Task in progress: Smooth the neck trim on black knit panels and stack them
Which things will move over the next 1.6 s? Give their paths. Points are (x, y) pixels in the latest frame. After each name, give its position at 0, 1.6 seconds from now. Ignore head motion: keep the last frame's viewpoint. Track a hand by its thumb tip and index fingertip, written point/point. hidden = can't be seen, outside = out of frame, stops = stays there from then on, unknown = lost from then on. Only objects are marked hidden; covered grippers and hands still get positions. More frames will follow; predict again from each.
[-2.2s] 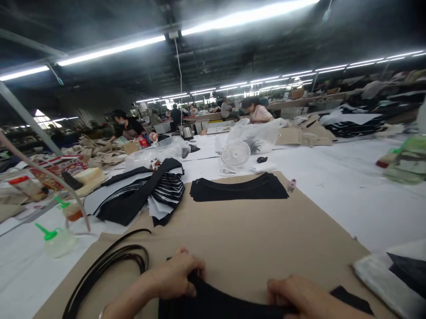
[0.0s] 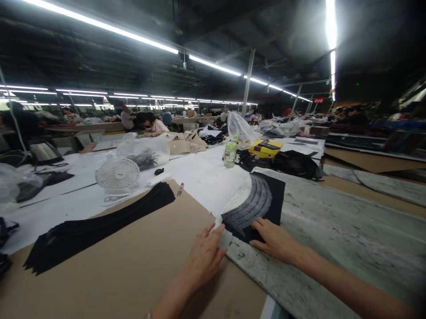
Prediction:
black knit panel: (268, 215) (404, 186)
left hand: (221, 248)/(224, 227) (265, 248)/(263, 237)
right hand: (256, 239)/(256, 234) (390, 171)/(374, 178)

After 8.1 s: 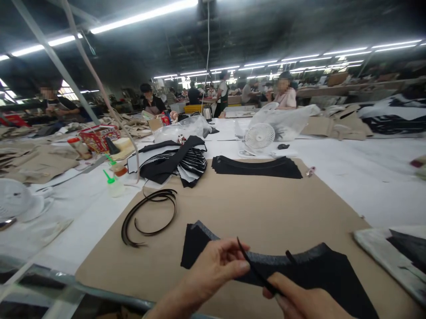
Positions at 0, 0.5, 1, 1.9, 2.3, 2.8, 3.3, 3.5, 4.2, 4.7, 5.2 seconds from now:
narrow black trim strip: (261, 277) (266, 291) (260, 277) (272, 287) (273, 291) (269, 280) (260, 269) (259, 265) (259, 272) (263, 267) (263, 264)
left hand: (243, 257)/(244, 247) (240, 255)/(235, 252) (217, 251)/(208, 255) (251, 283)/(255, 279) (254, 281)/(254, 291) (254, 272)/(252, 280) (244, 260)/(245, 266) (245, 255)/(244, 263) (243, 260)/(242, 268) (249, 258)/(247, 265) (248, 253)/(246, 261)

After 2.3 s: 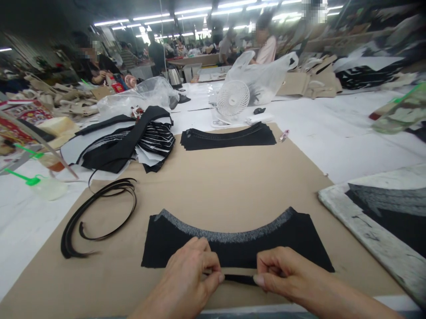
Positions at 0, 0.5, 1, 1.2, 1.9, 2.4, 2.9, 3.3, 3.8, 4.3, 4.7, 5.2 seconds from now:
narrow black trim strip: (240, 279) (236, 266) (228, 254) (227, 249) (228, 256) (232, 250) (232, 246) (231, 244) (227, 242) (225, 243) stops
left hand: (219, 273)/(218, 285) (220, 263)/(218, 271) (210, 250)/(212, 255) (211, 244)/(210, 252) (209, 249)/(208, 259) (217, 245)/(214, 253) (216, 238)/(214, 248) (215, 237)/(213, 246) (211, 235)/(210, 245) (210, 237)/(209, 246) (210, 246)/(222, 236) (212, 249)/(223, 237)
right hand: (257, 280)/(270, 291) (253, 265)/(262, 277) (243, 250)/(250, 264) (242, 246)/(248, 258) (246, 256)/(250, 268) (248, 247)/(252, 256) (248, 243)/(251, 253) (247, 243)/(249, 251) (243, 240)/(244, 248) (242, 241)/(241, 244) (243, 254)/(229, 240) (243, 255)/(226, 234)

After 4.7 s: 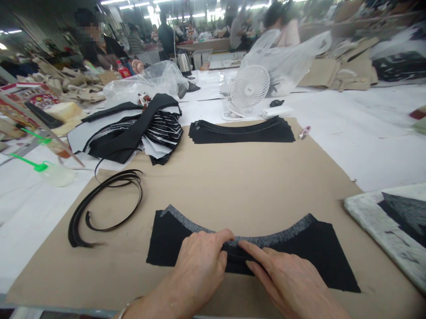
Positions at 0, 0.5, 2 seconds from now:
left hand: (221, 251)/(232, 241) (221, 253)/(233, 241) (223, 260)/(230, 250)
right hand: (255, 261)/(239, 244) (255, 262)/(236, 237) (258, 272)/(240, 244)

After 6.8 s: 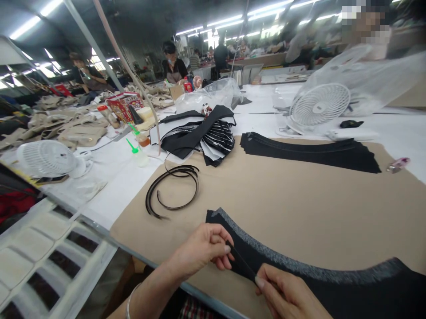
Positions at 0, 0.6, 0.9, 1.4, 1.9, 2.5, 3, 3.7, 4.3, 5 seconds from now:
narrow black trim strip: (273, 293) (286, 273) (285, 271) (283, 268) (284, 267) (284, 267) (286, 269) (288, 272) (286, 269) (296, 275)
left hand: (239, 248)/(233, 247) (226, 226)/(225, 228) (225, 221)/(224, 224) (222, 217)/(223, 221) (222, 215)/(223, 220) (219, 216)/(222, 220) (221, 215)/(222, 221) (221, 216)/(221, 220) (219, 211)/(216, 211) (243, 255)/(255, 246)
right hand: (254, 277)/(265, 298) (264, 257)/(270, 275) (266, 253)/(271, 271) (263, 251)/(266, 268) (262, 248)/(264, 263) (261, 248)/(263, 262) (263, 248)/(264, 262) (263, 248)/(262, 258) (262, 247)/(265, 260) (268, 250)/(276, 263)

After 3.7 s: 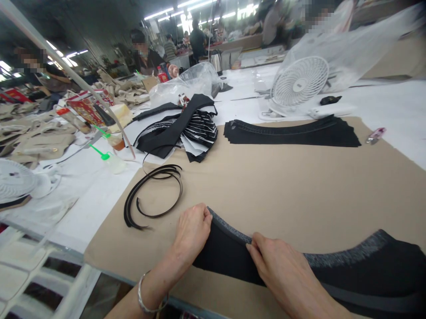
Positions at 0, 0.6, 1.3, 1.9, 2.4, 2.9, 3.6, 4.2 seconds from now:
narrow black trim strip: (281, 267) (279, 263) (289, 269) (288, 262) (286, 260) (296, 266) (300, 264) (302, 266)
left hand: (208, 216)/(208, 221) (204, 211)/(201, 212) (233, 258)/(245, 244) (236, 263)/(252, 249) (233, 259)/(253, 250) (283, 286)/(298, 266) (296, 289)/(303, 268) (305, 282)/(312, 269)
right hand: (254, 244)/(254, 254) (253, 243)/(257, 255) (259, 246)/(268, 258) (291, 256)/(296, 272) (291, 256)/(297, 258) (302, 259)/(309, 258) (348, 273)/(354, 287) (344, 271)/(346, 278)

